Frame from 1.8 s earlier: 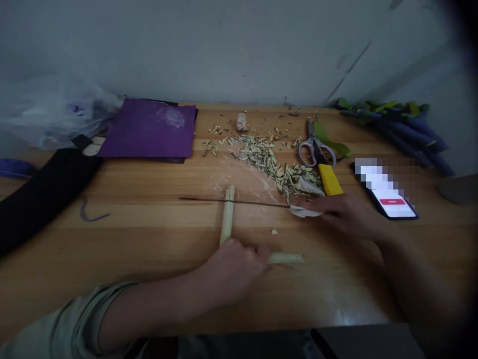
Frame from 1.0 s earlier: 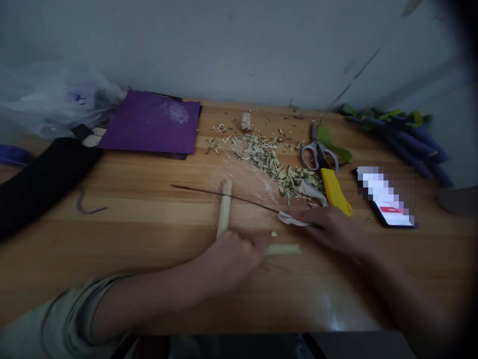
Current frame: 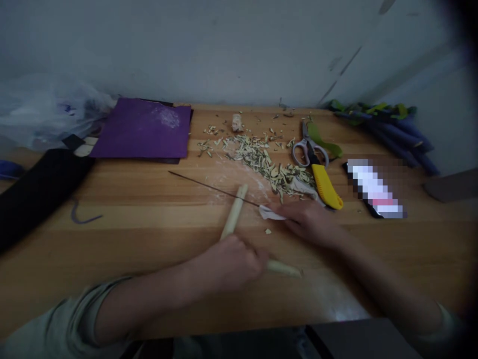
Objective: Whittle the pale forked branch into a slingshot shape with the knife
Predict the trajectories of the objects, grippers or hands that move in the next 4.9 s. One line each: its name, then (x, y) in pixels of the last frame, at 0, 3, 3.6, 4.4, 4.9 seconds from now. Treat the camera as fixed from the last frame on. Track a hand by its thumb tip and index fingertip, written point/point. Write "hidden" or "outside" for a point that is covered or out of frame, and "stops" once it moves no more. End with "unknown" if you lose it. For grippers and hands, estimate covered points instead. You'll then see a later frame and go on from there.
pale forked branch: (227, 239) (232, 253) (224, 243) stops
thin saw blade with white wrapped handle: (230, 194) (231, 198) (230, 198) (229, 199) (246, 202)
left hand: (256, 265)/(254, 264) (258, 268)/(258, 237) (266, 263)/(261, 260) (263, 263)/(261, 264) (262, 262)/(261, 263)

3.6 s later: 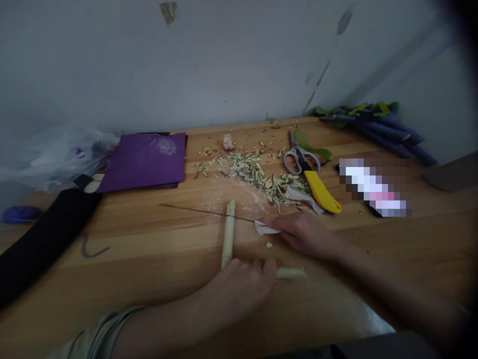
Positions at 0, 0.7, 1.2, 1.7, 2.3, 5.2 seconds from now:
pale forked branch: (227, 262) (226, 266) (226, 266) (222, 262) (227, 272) (220, 276)
thin saw blade with white wrapped handle: (228, 215) (227, 216) (244, 217) (225, 215) (251, 167) (236, 226)
left hand: (271, 279)/(266, 276) (267, 279)/(266, 281) (266, 279)/(266, 280) (269, 277)/(261, 275) (262, 289)/(266, 289) unknown

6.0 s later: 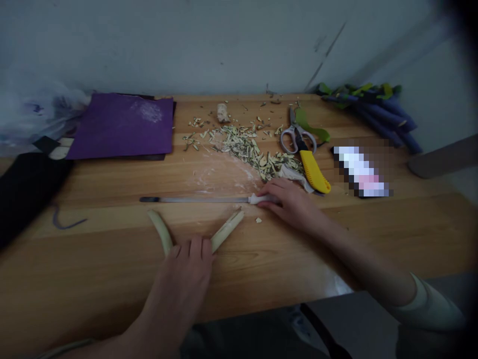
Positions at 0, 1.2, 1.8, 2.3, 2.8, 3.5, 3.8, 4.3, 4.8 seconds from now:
pale forked branch: (190, 257) (196, 231) (197, 232) (195, 232) (196, 231) (197, 232) (191, 233) (180, 224) (189, 238)
thin saw blade with white wrapped handle: (209, 200) (224, 186) (228, 187) (229, 189) (224, 187) (221, 184) (219, 186) (220, 185) (225, 193)
left hand: (206, 252)/(206, 257) (217, 210)/(209, 214) (215, 211)/(209, 211) (216, 211)/(209, 212) (217, 212)/(209, 215) (215, 211)/(205, 214) (206, 216)/(202, 220) (191, 210)/(199, 215) (203, 220)/(209, 222)
right hand: (261, 204)/(258, 198) (267, 211)/(271, 214) (279, 211)/(282, 214) (281, 213)/(282, 213) (274, 212)/(277, 215) (270, 202)/(275, 206) (269, 207)/(272, 210) (268, 214)/(270, 216) (268, 221)/(271, 225)

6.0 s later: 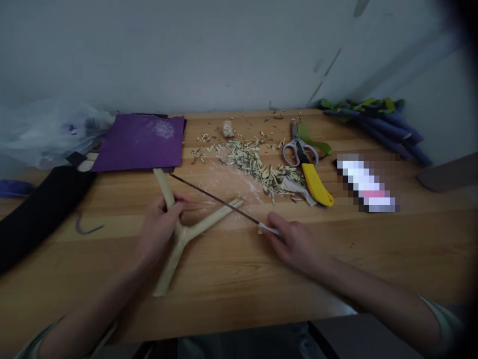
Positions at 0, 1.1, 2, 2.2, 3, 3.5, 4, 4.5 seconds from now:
pale forked branch: (181, 235) (197, 238) (200, 239) (195, 237) (197, 240) (189, 239) (194, 230) (193, 226)
thin saw blade with white wrapped handle: (226, 203) (228, 195) (220, 193) (229, 194) (223, 190) (222, 197) (221, 197) (217, 196)
left hand: (185, 203)/(186, 200) (201, 210)/(184, 233) (192, 199)/(179, 223) (189, 198)/(177, 222) (189, 198)/(178, 224) (208, 214)/(186, 243) (215, 229)/(197, 250) (216, 224)/(192, 246)
right hand: (269, 233)/(272, 236) (266, 229)/(266, 234) (262, 224)/(264, 228) (269, 222)/(270, 227) (264, 222)/(266, 225) (266, 225)/(270, 232) (266, 226)/(269, 233) (265, 224)/(269, 229)

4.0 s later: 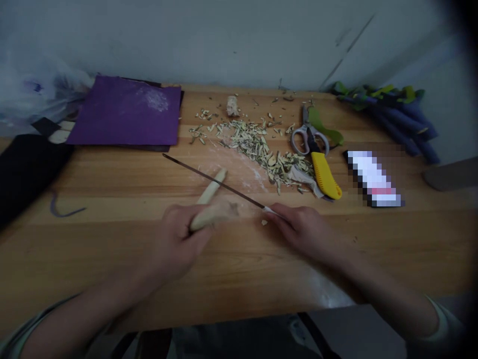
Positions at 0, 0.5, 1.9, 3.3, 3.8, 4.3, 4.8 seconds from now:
pale forked branch: (194, 219) (193, 215) (219, 272) (216, 273) (217, 273) (217, 272) (214, 267)
thin saw blade with white wrapped handle: (222, 183) (218, 182) (217, 202) (220, 205) (221, 208) (223, 208) (227, 207)
left hand: (218, 219)/(197, 242) (220, 214)/(191, 238) (253, 295)/(256, 295) (251, 289)/(252, 293) (251, 294)/(254, 296) (251, 296)/(255, 296) (253, 289)/(251, 287)
right hand: (271, 217)/(273, 224) (269, 215)/(272, 220) (274, 223)/(279, 229) (281, 225)/(281, 228) (281, 232)/(283, 237) (281, 230)/(285, 235) (287, 233)/(284, 233)

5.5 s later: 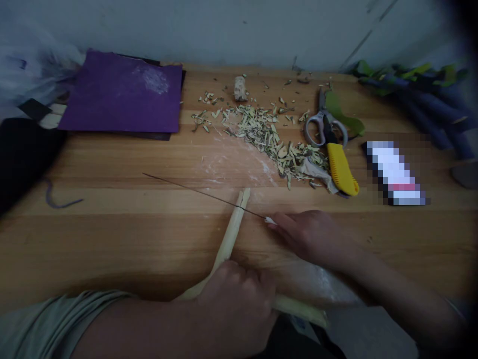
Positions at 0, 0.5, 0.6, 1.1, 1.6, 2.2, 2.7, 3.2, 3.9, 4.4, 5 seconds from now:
pale forked branch: (220, 267) (218, 261) (218, 257) (224, 257) (224, 254) (225, 252) (214, 235) (223, 253) (209, 225) (215, 242) (217, 232)
thin saw blade with white wrapped handle: (213, 196) (228, 197) (225, 194) (228, 194) (211, 188) (216, 185) (231, 185) (222, 186) (226, 179) (219, 183) (224, 177)
left hand: (266, 301)/(260, 299) (263, 286)/(258, 277) (261, 283)/(257, 276) (256, 283)/(262, 281) (263, 273)/(272, 273) (268, 280)/(269, 278) (256, 257)/(250, 256) (269, 289)/(263, 282) (251, 238)/(246, 237) (260, 268)/(253, 267) (275, 259)/(251, 250)
right hand: (275, 229)/(280, 229) (285, 223)/(291, 228) (284, 219)/(291, 224) (281, 216)/(288, 222) (280, 212)/(285, 218) (278, 214)/(282, 219) (290, 213)/(295, 217) (277, 214)/(281, 219) (290, 207)/(295, 213) (276, 212)/(283, 216) (281, 207)/(286, 212)

